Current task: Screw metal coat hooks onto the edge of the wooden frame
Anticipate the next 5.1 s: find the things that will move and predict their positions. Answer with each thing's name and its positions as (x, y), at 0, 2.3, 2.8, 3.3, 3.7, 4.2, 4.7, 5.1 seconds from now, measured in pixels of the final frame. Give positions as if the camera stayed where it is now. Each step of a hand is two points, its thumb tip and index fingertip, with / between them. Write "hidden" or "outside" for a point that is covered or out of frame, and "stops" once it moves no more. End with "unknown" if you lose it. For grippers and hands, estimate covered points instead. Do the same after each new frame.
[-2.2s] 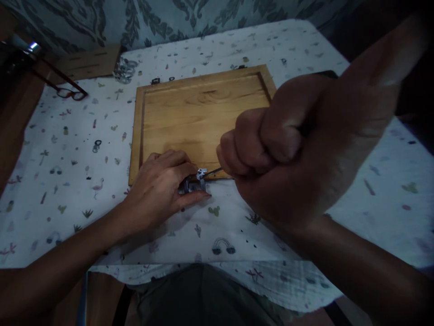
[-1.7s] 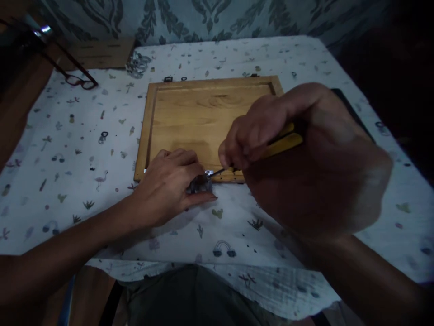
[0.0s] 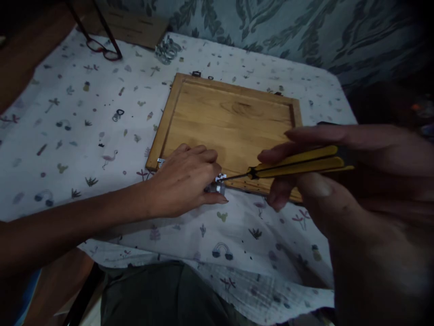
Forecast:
yellow and black screwdriver: (286, 167) hidden hidden (282, 161) (283, 156) (289, 154) (286, 158) (285, 161)

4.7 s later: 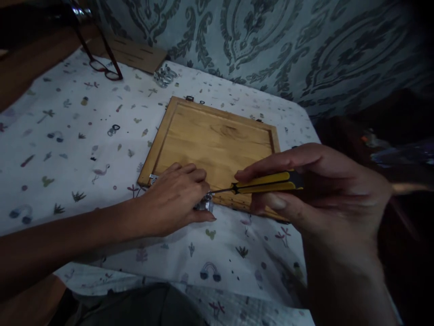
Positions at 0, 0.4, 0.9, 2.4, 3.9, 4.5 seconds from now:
yellow and black screwdriver: (260, 186) (259, 188) (259, 191) hidden (269, 191) (279, 189)
right hand: (252, 192)/(262, 164) (247, 193)/(262, 169) (239, 194)/(257, 176) unknown

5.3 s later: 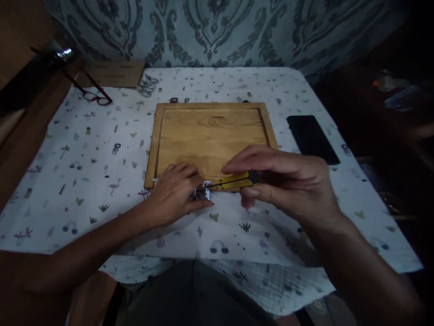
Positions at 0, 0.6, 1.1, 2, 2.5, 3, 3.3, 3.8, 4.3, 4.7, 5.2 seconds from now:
yellow and black screwdriver: (232, 182) (233, 179) (239, 168) (221, 167) (228, 170) (223, 166) (221, 166) (219, 164) (223, 169) (232, 173) (231, 171)
right hand: (237, 190)/(229, 170) (222, 188)/(232, 175) (233, 165)/(236, 158) (224, 170)/(215, 141) (221, 174)/(223, 162) (211, 175)/(215, 163) (207, 181)/(218, 173) (210, 178)/(218, 171) (206, 187)/(220, 176) (212, 185)/(212, 161) (211, 185)/(224, 175)

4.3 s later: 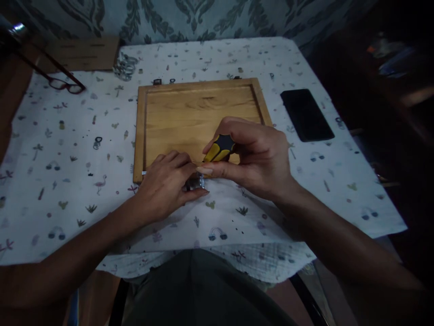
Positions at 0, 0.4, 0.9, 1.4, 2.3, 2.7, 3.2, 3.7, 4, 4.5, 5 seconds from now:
yellow and black screwdriver: (215, 152) (226, 156) (224, 153) (224, 152) (216, 153) (217, 157) (218, 150) (218, 146) (218, 150) (211, 155) (214, 146)
right hand: (197, 174)/(213, 161) (203, 171)/(202, 144) (203, 172)/(217, 159) (206, 166)/(206, 153) (194, 170)/(212, 161) (216, 164)/(205, 148) (207, 160)/(204, 139) (195, 161)/(210, 147) (210, 158)/(204, 141) (210, 166)/(193, 143) (203, 161)/(215, 151)

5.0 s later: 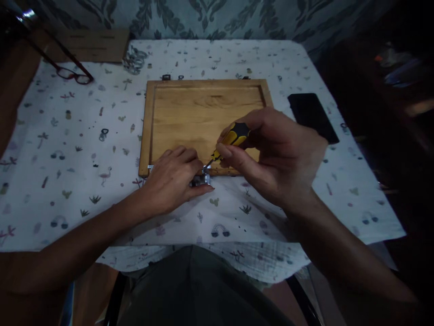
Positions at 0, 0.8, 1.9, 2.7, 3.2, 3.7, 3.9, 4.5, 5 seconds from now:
yellow and black screwdriver: (228, 140) (238, 146) (239, 156) (234, 159) (234, 154) (231, 152) (232, 157) (231, 160) (241, 158)
right hand: (214, 156)/(229, 145) (227, 158)/(237, 138) (219, 168)/(230, 152) (223, 165)/(221, 135) (220, 163)/(222, 146) (229, 164)/(225, 135) (226, 165)/(222, 140) (224, 174)/(219, 149) (235, 167)/(227, 146)

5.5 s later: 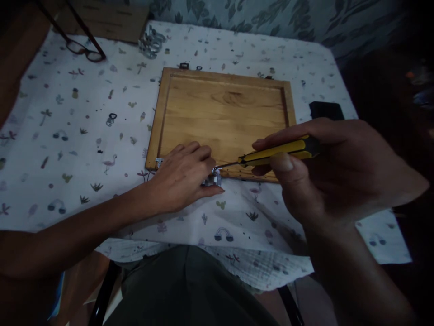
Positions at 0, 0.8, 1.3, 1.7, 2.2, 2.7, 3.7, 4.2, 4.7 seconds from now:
yellow and black screwdriver: (269, 155) (265, 157) (264, 160) (264, 158) (259, 153) (274, 145) (276, 137) (269, 142) (275, 168)
left hand: (221, 190)/(207, 172) (221, 189)/(208, 172) (220, 189)/(210, 171) (221, 189)/(212, 169) (220, 189)/(209, 170) (302, 157)/(290, 143) (299, 146)/(271, 154) (289, 134)/(296, 133) (330, 65)/(287, 147)
right hand: (260, 160)/(261, 142) (256, 165)/(267, 127) (253, 168)/(256, 139) (250, 162)/(253, 149) (244, 159)/(255, 149) (246, 156)/(299, 105) (230, 187)/(213, 174) (229, 186)/(215, 175) (231, 184)/(215, 175)

